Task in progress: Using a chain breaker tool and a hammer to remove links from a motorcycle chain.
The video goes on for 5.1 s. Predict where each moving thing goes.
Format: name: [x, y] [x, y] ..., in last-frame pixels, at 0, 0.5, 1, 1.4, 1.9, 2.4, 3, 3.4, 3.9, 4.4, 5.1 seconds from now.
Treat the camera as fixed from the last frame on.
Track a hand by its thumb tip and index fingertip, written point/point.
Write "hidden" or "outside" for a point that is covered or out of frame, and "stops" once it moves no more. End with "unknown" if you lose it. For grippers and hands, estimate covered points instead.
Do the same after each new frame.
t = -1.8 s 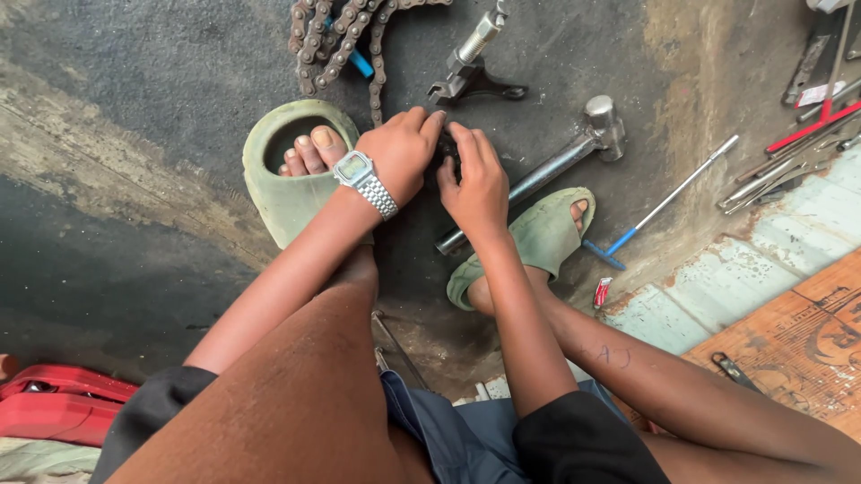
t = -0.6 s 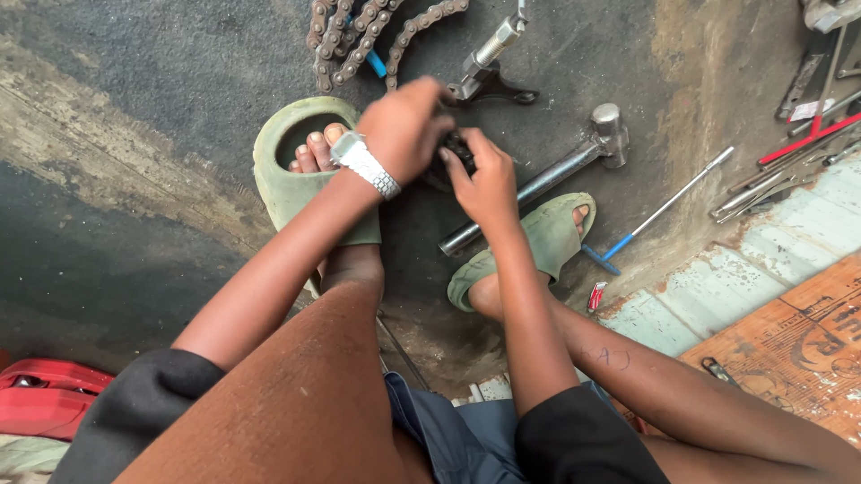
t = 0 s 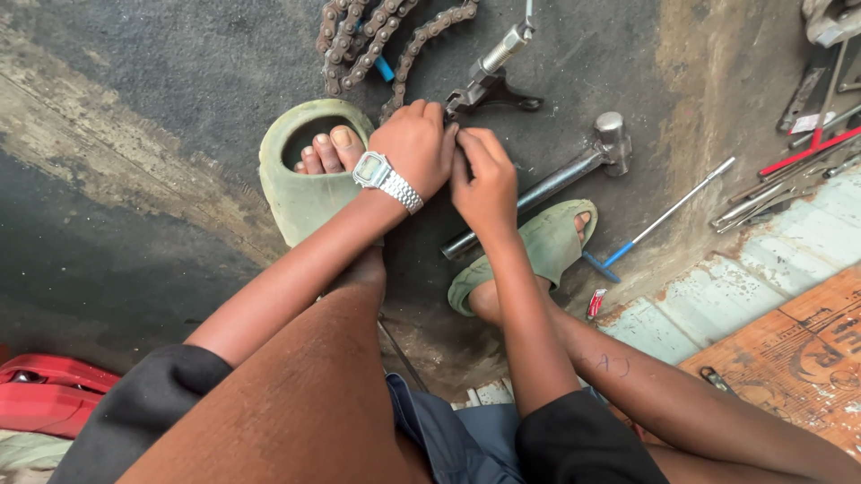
rusty motorcycle chain: [377, 43] [351, 37] [351, 23] [393, 26] outside outside outside outside outside outside outside
chain breaker tool: [490, 81] [486, 82] [606, 69] stops
left hand: [454, 127]/[435, 125] [460, 159]/[453, 131] [463, 165]/[443, 143] [455, 129]/[456, 113] [367, 272]/[365, 260] [251, 420]/[255, 423] unknown
right hand: [454, 151]/[456, 132] [469, 111]/[505, 100] [557, 96]/[604, 78] [480, 161]/[474, 136] [448, 69]/[456, 39] [365, 77]/[365, 45] [437, 63]/[438, 45] [446, 25]/[435, 14] [442, 79]/[457, 58] [461, 73]/[479, 70] unknown

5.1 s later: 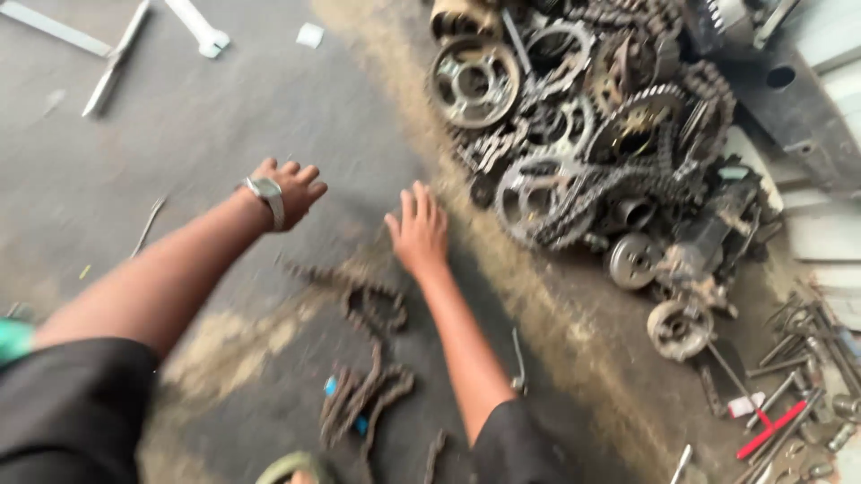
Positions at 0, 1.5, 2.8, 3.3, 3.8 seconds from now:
left hand: [304, 208]/[315, 189] [359, 144]/[352, 107] unknown
right hand: [388, 216]/[407, 191] [402, 51]/[402, 41] [439, 449]/[438, 447] outside outside

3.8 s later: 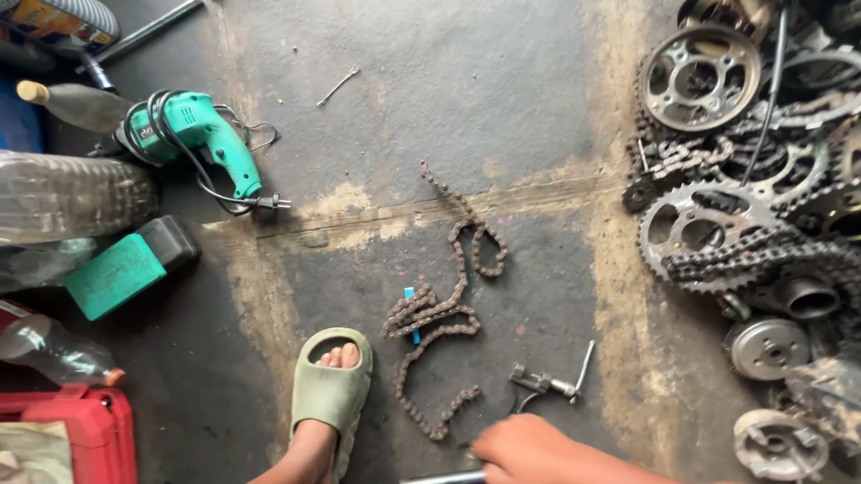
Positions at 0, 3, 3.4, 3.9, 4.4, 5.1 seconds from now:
rusty motorcycle chain: [441, 309] [441, 309] [441, 309] [441, 309] [441, 309] [452, 324]
left hand: [317, 463]/[304, 450] [311, 386]/[310, 386] [301, 334]/[299, 337] [436, 382]/[437, 369] [439, 428]/[442, 381] [401, 404]/[398, 379]
right hand: [494, 474]/[500, 461] outside outside outside outside [519, 440]/[533, 440]

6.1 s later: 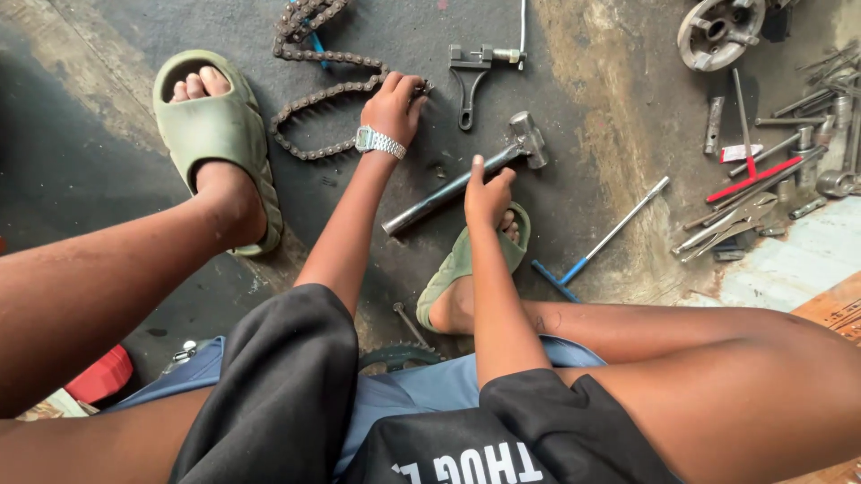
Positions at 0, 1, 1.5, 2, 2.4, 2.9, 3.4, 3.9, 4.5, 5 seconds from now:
rusty motorcycle chain: [323, 67] [333, 68] [328, 71] [331, 72] [329, 71] [325, 71] [333, 73] [332, 75] [342, 74] [346, 79]
steel hammer: [474, 175] [507, 191] [501, 192] [502, 189] [503, 189] [501, 187] [502, 181] [514, 182] [502, 179] [457, 143]
left hand: [423, 97]/[419, 84] [435, 99]/[416, 68] [421, 95]/[408, 96] [430, 95]/[420, 98] [421, 85]/[416, 95] [415, 82]/[402, 92] [426, 88]/[415, 107] [421, 87]/[409, 102] [419, 90]/[404, 100] [413, 88]/[403, 96]
right hand: [482, 157]/[503, 168] [509, 181]/[509, 163] [499, 183]/[505, 163] [498, 183]/[505, 162] [498, 184]/[505, 163] [496, 181]/[498, 175] [493, 175]/[509, 183] [505, 161]/[515, 174] [490, 156]/[498, 170] [439, 146]/[451, 146]

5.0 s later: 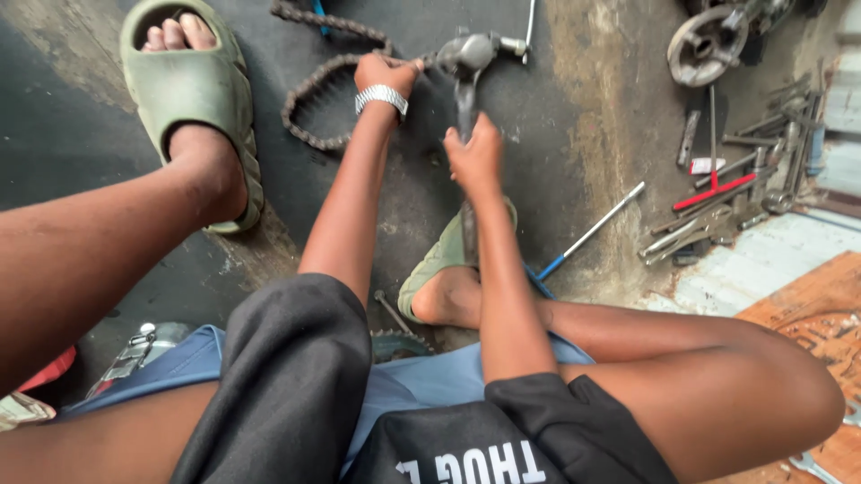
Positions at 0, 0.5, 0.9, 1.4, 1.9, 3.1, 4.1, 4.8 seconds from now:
right hand: [448, 129]/[459, 130] [442, 132]/[455, 131] [446, 129]/[462, 122] [446, 120]/[459, 116] [441, 134]/[454, 126] [447, 129]/[463, 123] [448, 124]/[461, 116] [456, 124]/[470, 111]

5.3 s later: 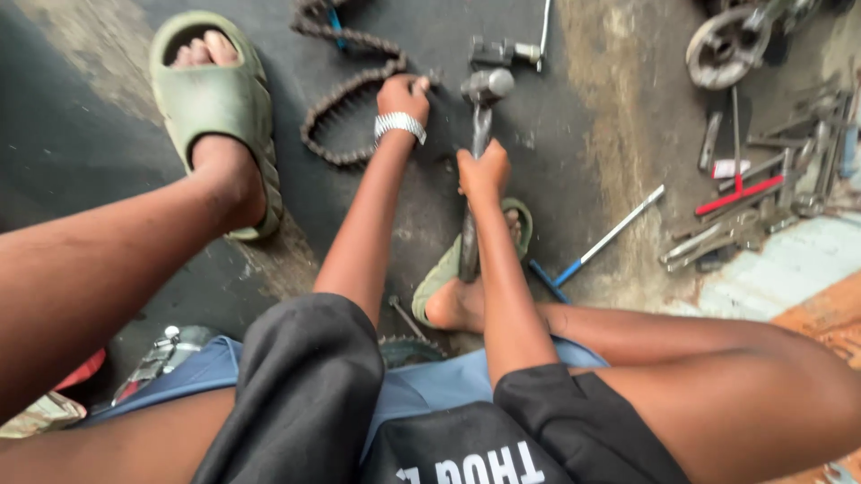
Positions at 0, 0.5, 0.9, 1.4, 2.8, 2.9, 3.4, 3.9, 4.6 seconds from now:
rusty motorcycle chain: [350, 56] [356, 56] [333, 25] outside outside outside outside outside outside
steel hammer: [480, 151] [477, 150] [466, 143] [454, 132] [445, 131] [444, 126] [440, 126] [465, 144] [470, 124]
left hand: [423, 79]/[418, 80] [423, 99]/[405, 95] [400, 108]/[397, 96] [391, 81]/[386, 73] [389, 96]/[387, 84] [387, 94]/[385, 82] [393, 92]/[390, 77] [417, 103]/[410, 92] [425, 103]/[414, 96]
right hand: [464, 148]/[473, 150] [461, 152]/[468, 150] [445, 151]/[459, 156] [438, 135]/[444, 143] [432, 149]/[445, 158] [427, 143]/[448, 150] [431, 120]/[439, 147] [462, 138]/[461, 169] [464, 119]/[456, 146]

